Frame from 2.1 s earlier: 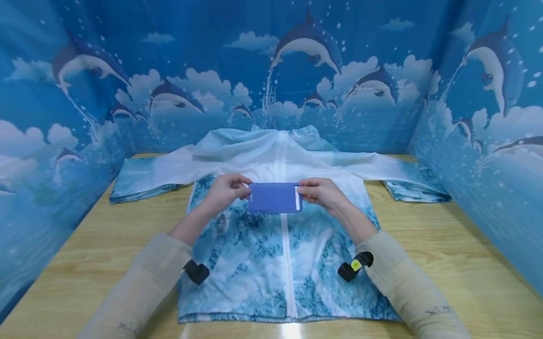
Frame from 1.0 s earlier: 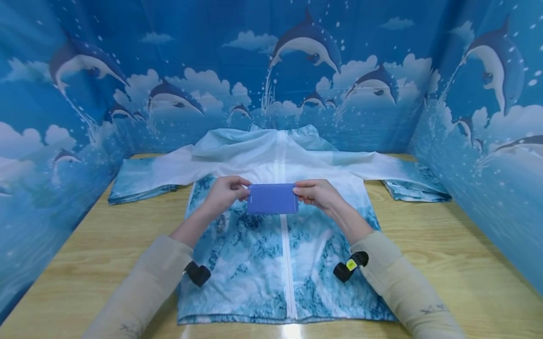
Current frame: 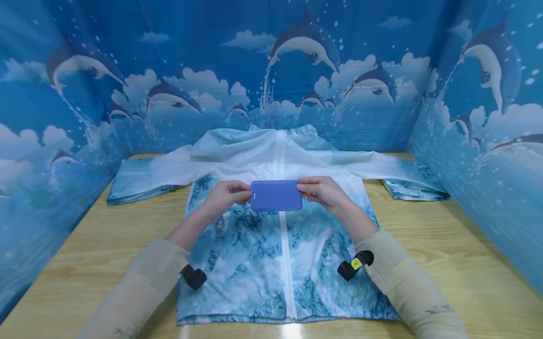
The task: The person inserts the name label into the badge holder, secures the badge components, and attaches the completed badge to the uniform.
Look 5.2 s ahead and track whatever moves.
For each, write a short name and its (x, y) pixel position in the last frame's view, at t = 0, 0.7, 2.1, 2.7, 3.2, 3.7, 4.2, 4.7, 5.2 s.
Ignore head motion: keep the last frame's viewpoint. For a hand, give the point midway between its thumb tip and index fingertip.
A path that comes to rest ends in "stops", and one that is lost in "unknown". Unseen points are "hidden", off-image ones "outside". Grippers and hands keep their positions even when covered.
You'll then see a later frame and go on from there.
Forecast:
left hand: (252, 193) (250, 192) (250, 190) (245, 190) (231, 193) (221, 202) (221, 210) (223, 217) (223, 218)

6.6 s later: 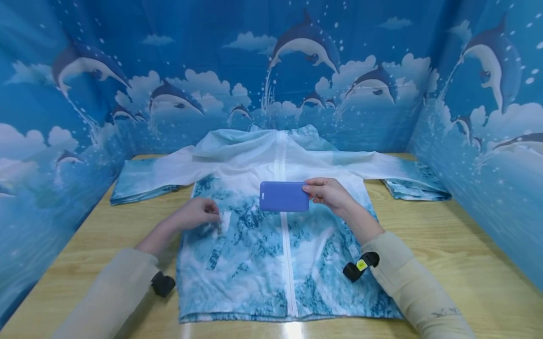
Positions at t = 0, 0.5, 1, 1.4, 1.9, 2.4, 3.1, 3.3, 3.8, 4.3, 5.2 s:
metal badge clip with clear strap: (220, 221) (221, 213) (228, 201) (234, 196) (240, 193) (245, 190) (248, 189) stops
left hand: (218, 218) (217, 207) (225, 199) (230, 194) (237, 190) (239, 188) (243, 186) stops

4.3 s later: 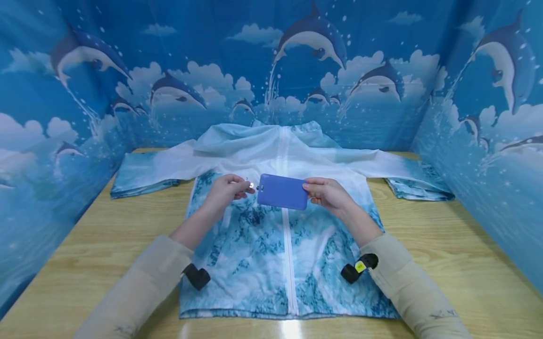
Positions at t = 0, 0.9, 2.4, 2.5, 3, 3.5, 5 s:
blue badge holder with name label: (283, 192) (283, 193) (278, 214) (279, 211) (281, 217) (281, 206) (282, 208)
metal badge clip with clear strap: (253, 186) (252, 184) (274, 190) (275, 190) (277, 187) (279, 175) (284, 175)
left hand: (248, 184) (247, 181) (272, 184) (272, 184) (275, 176) (279, 186) (285, 190)
right hand: (302, 184) (303, 186) (278, 196) (278, 197) (277, 196) (279, 188) (279, 179)

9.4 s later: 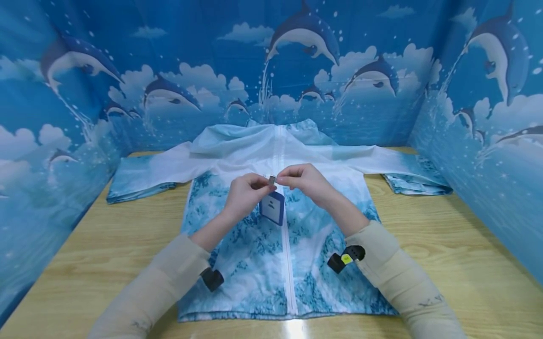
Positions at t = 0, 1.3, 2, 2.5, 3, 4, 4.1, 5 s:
blue badge holder with name label: (272, 207) (271, 202) (278, 201) (277, 202) (275, 202) (275, 201) (274, 201) (259, 199)
metal badge clip with clear strap: (272, 180) (272, 180) (275, 180) (275, 180) (274, 182) (273, 180) (273, 180) (262, 175)
left hand: (273, 186) (270, 176) (272, 176) (272, 176) (271, 178) (267, 174) (267, 174) (256, 166)
right hand: (275, 179) (277, 178) (279, 176) (280, 177) (279, 178) (278, 176) (278, 176) (264, 173)

